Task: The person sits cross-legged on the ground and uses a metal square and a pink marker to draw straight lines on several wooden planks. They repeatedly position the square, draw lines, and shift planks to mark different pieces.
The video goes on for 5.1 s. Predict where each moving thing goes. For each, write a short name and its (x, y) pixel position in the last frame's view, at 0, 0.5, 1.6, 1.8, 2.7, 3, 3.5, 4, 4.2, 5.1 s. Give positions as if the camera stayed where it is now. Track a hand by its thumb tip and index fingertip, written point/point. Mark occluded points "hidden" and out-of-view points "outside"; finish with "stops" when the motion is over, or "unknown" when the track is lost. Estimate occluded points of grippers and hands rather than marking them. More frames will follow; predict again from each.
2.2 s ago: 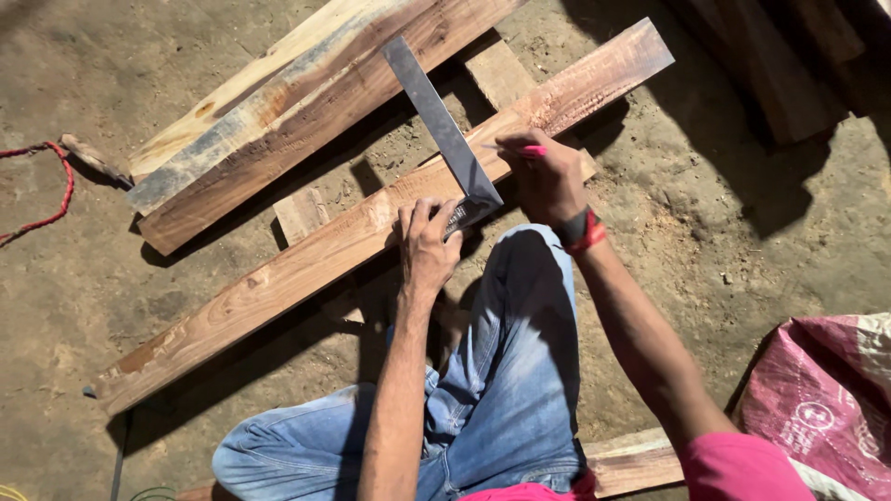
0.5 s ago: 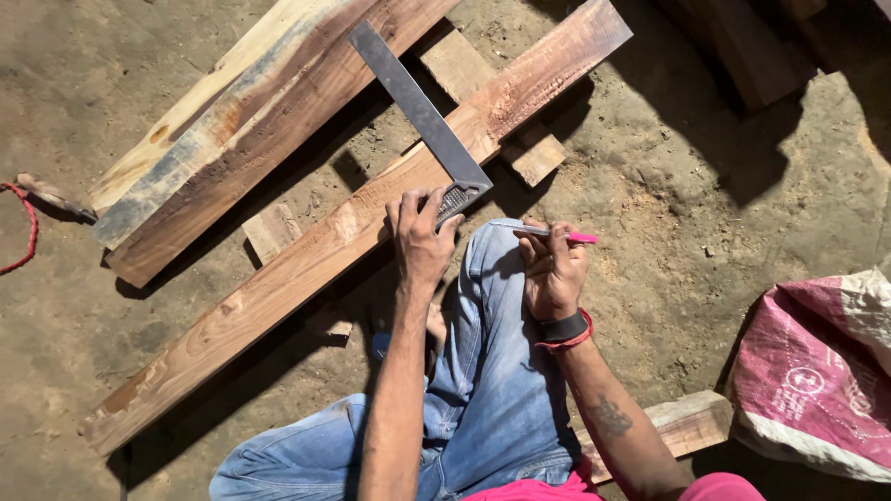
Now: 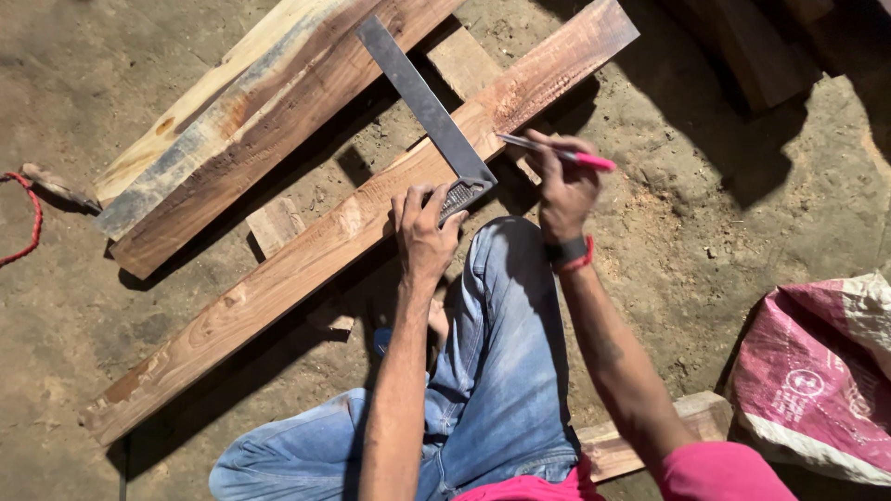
pink marker pen: (557, 152) (482, 137) (583, 125) (520, 120) (493, 118) (513, 124) (524, 155) (483, 119) (499, 152) (559, 236)
right hand: (544, 143)/(550, 136) (469, 141)/(471, 132) (572, 119)/(578, 112) (508, 122)/(506, 112) (480, 127)/(477, 118) (497, 123)/(497, 116) (507, 169)/(506, 153) (467, 129)/(465, 123) (480, 150)/(482, 142) (554, 231)/(554, 223)

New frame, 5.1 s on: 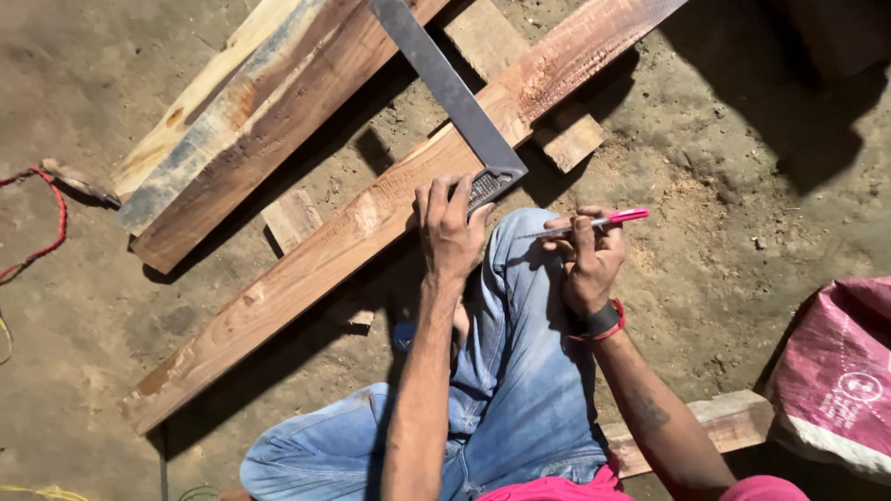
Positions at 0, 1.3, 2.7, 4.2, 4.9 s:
metal try square: (458, 102) (464, 93) (450, 103) (317, 332) (304, 355)
pink marker pen: (588, 224) (530, 98) (611, 173) (346, 226) (362, 215)
left hand: (487, 207)/(472, 176) (488, 200)/(480, 169) (483, 200)/(464, 176) (394, 335)/(361, 331) (373, 343)/(343, 347)
right hand: (583, 219)/(582, 209) (508, 98)/(518, 88) (583, 183)/(591, 176) (377, 221)/(325, 205) (378, 220)/(358, 198)

